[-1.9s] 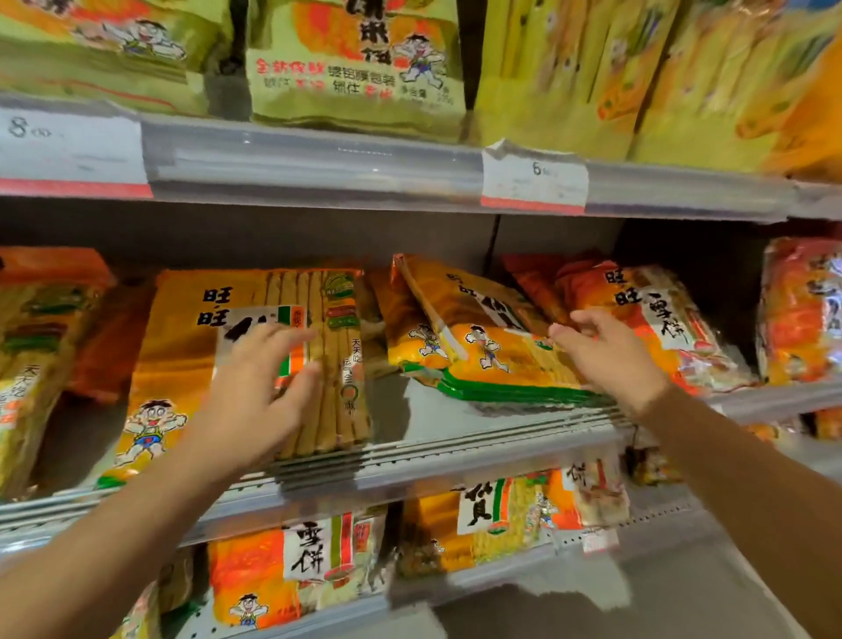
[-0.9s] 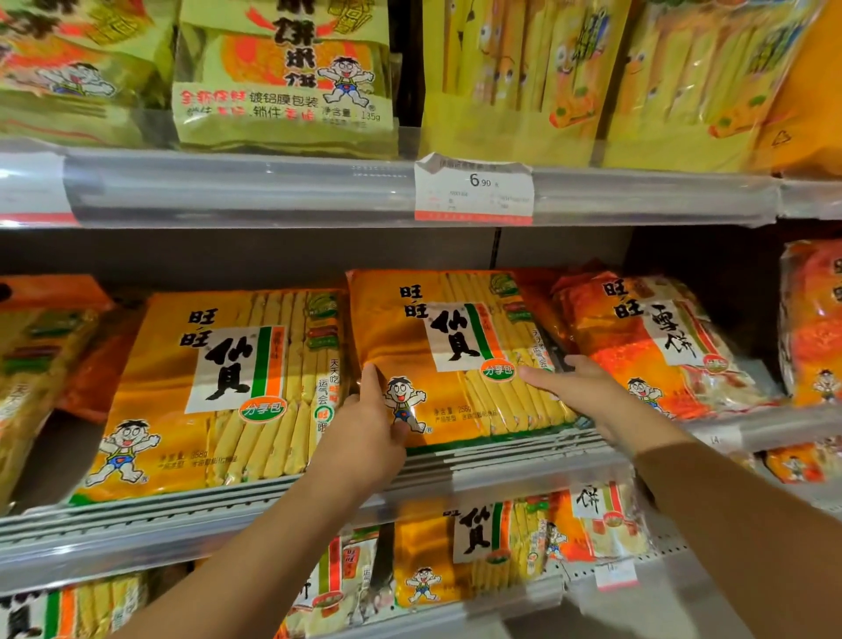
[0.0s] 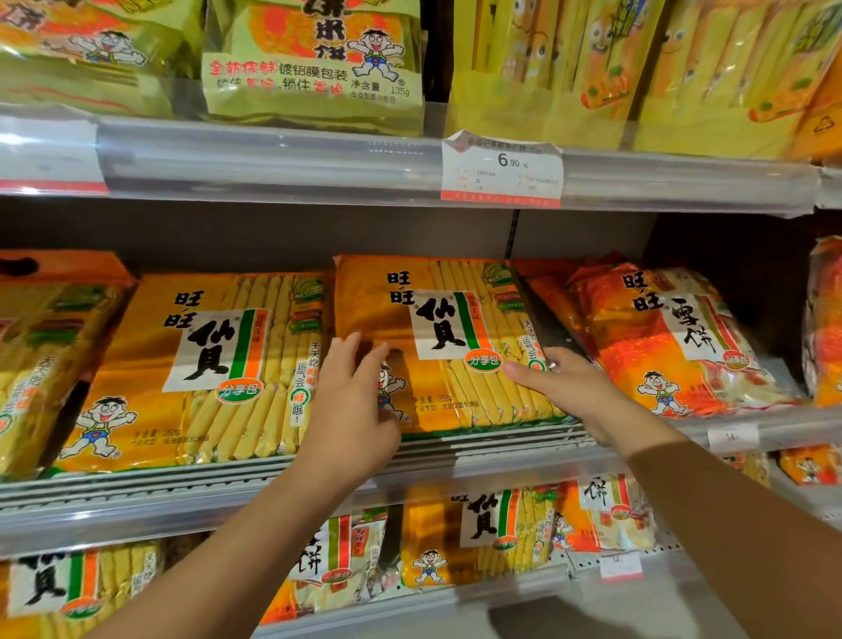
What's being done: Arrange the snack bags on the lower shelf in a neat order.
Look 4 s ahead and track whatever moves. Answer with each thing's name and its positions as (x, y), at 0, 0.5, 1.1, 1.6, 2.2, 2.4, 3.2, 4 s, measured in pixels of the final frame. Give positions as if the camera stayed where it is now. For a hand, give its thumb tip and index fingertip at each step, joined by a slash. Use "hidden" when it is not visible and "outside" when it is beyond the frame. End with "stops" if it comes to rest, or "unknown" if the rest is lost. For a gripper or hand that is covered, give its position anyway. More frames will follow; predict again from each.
red-orange snow rice cracker bag: (329, 567) (329, 567) (329, 567) (296, 546) (276, 575) (265, 632) hidden hidden
left hand: (390, 408)/(384, 333) (349, 537)/(367, 489) (249, 637)/(253, 566) (252, 579)/(224, 556) (234, 599)/(200, 576) outside unknown
right hand: (501, 367)/(519, 354) (492, 452)/(487, 431) (354, 607)/(342, 554) (345, 558)/(369, 528) (333, 573)/(352, 558) outside unknown

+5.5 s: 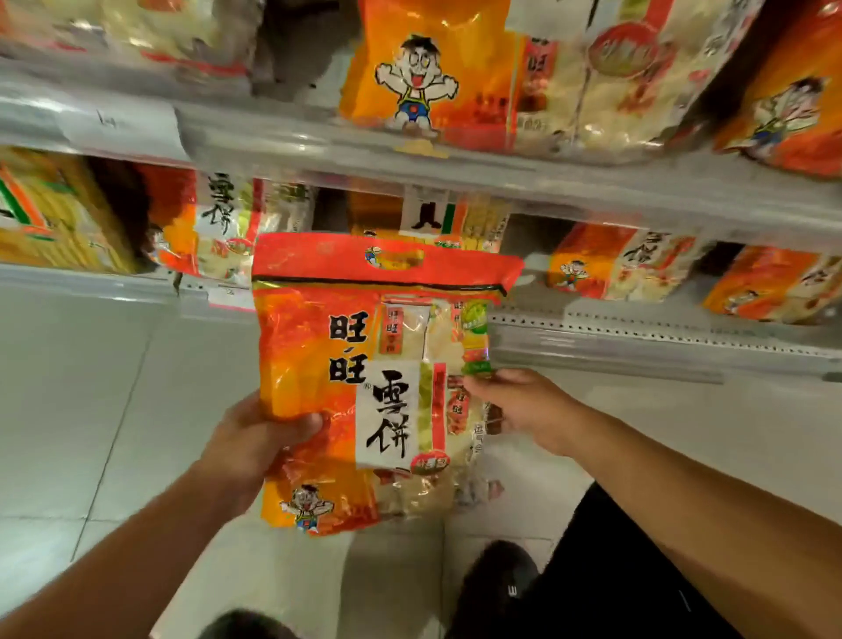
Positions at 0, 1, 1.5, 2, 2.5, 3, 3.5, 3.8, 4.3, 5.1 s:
red-orange snow rice cracker bag: (375, 382) (317, 289) (328, 280) (392, 231) (411, 207) (423, 236) stops
yellow senbei rice cracker bag: (432, 220) (474, 244) (524, 338) (528, 417) (489, 393) (447, 380) hidden hidden hidden hidden
left hand: (328, 432)/(321, 403) (279, 333)/(282, 299) (283, 293)/(290, 265) (356, 224)/(353, 213) (378, 207)/(357, 190) (341, 285)/(374, 301) unknown
right hand: (457, 383)/(459, 390) (469, 255)/(517, 246) (563, 373)/(579, 350) (586, 456)/(586, 425) (551, 434)/(549, 403) (508, 422)/(503, 392) unknown

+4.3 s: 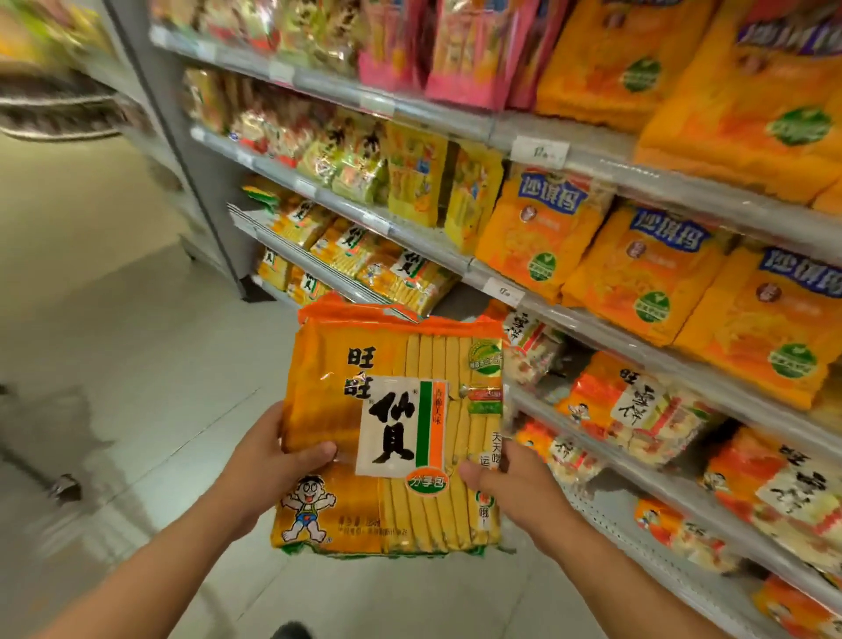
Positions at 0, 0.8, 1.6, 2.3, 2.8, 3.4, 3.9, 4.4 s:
yellow senbei rice cracker bag: (392, 428) (226, 317) (245, 257) (312, 335) (355, 321) (366, 320) (358, 320) (297, 239)
left hand: (336, 443)/(314, 404) (177, 321)/(168, 308) (214, 263)/(215, 250) (287, 337)/(293, 319) (337, 318)/(335, 301) (347, 319)/(345, 301) (334, 316)/(334, 304) (290, 260)/(289, 257)
right hand: (458, 464)/(459, 448) (266, 322)/(276, 316) (261, 268)/(270, 267) (311, 357)/(318, 359) (361, 337)/(367, 334) (374, 334)/(385, 337) (364, 341)/(383, 341) (300, 321)/(301, 313)

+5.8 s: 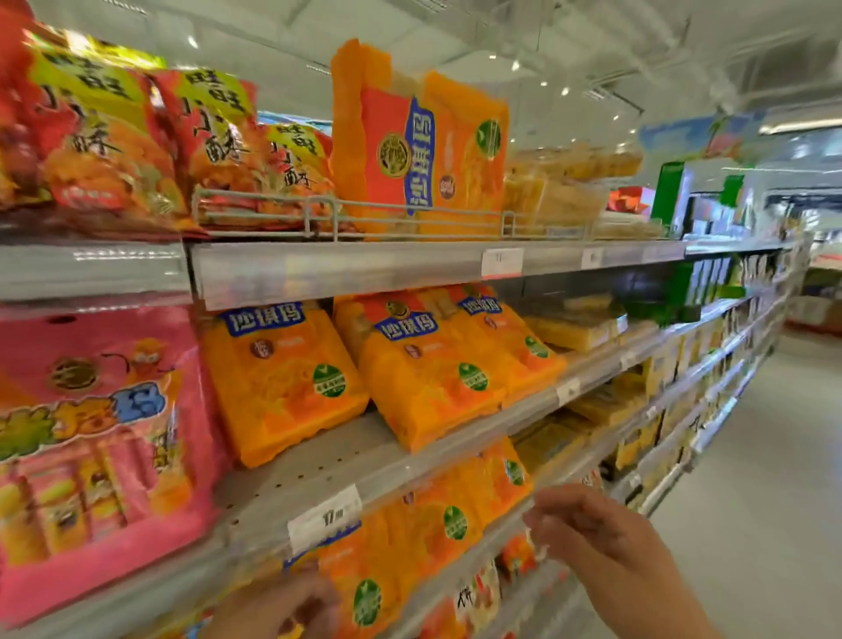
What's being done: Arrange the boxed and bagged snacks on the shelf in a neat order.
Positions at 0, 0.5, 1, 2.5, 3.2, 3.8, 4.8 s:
large orange sachima bag: (421, 152) (421, 152) (430, 161) (533, 137) (370, 494) (308, 384) (332, 378)
right hand: (542, 527)/(533, 512) (504, 247)/(500, 232) (439, 127)/(442, 54) (595, 109)/(567, 95) (403, 452)/(412, 424) (335, 326)/(345, 334) (406, 374)/(401, 336)

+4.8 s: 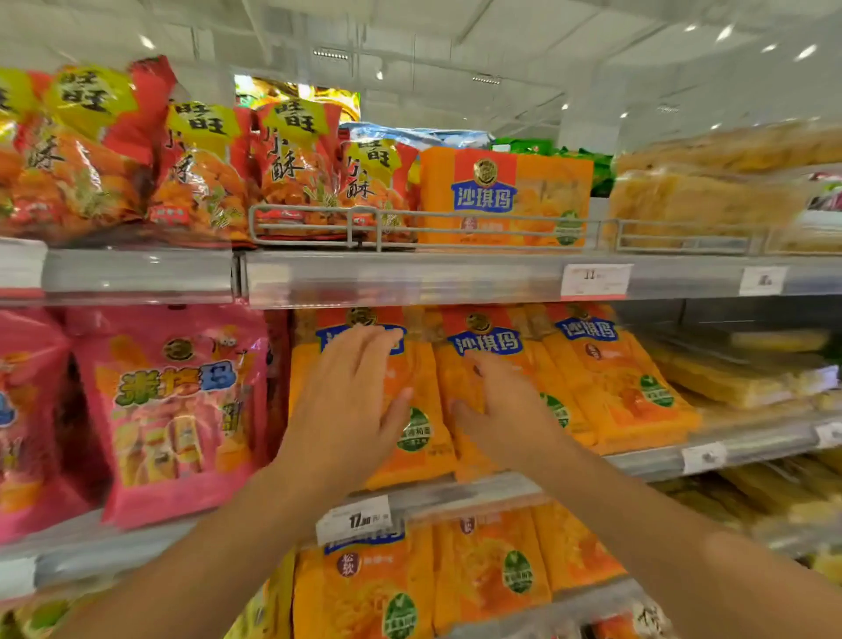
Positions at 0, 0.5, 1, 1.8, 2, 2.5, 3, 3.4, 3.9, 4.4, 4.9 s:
small rectangular orange sachima pack: (505, 199) (505, 199) (505, 199) (519, 202) (527, 199) (528, 201) (517, 203) stops
blue and white promotional card: hidden hidden hidden hidden hidden hidden hidden hidden outside outside (820, 205)
left hand: (406, 388)/(395, 334) (518, 263)/(481, 218) (531, 252)/(483, 219) (527, 256)/(485, 218) (528, 255)/(496, 202) (530, 251)/(507, 204) (529, 253)/(509, 202) (575, 268)/(613, 207) (745, 267)/(730, 234) (753, 259)/(721, 232) (839, 254)/(824, 228)
right hand: (448, 396)/(453, 354) (565, 267)/(577, 211) (565, 191)/(550, 167) (514, 205)/(504, 167) (531, 201)/(515, 165) (539, 189)/(518, 146) (536, 192)/(520, 137) (688, 232)/(670, 198) (801, 258)/(786, 226) (804, 255)/(783, 231) outside

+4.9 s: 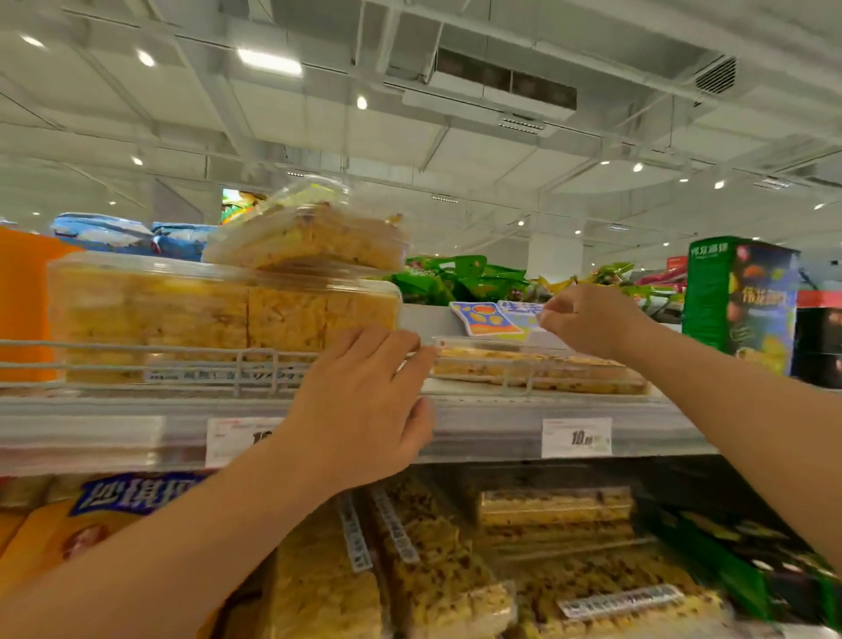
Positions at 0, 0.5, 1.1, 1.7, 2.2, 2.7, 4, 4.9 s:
blue and white promotional card: (507, 320) (527, 320) (648, 322) (648, 322) (648, 322) hidden hidden hidden
clear box of speckled sachima: (539, 368) (559, 366) (540, 343) (529, 343) (532, 341) (523, 360) stops
clear box of speckled sachima: (309, 235) (309, 235) (309, 235) (309, 235) (309, 235) (309, 235) (567, 282) (517, 331)
left hand: (419, 397)/(418, 355) (486, 386)/(458, 366) (485, 386)/(456, 365) (486, 386)/(459, 363) (486, 386)/(460, 362) (489, 389)/(468, 364) (477, 380)/(458, 330) (472, 376)/(447, 315)
right hand: (538, 312)/(542, 321) (530, 349)/(522, 344) (506, 365)/(493, 295) (490, 363)/(475, 286) (482, 346)/(472, 279) (390, 161)/(397, 250) (697, 267)/(675, 233) (621, 323)/(599, 300)

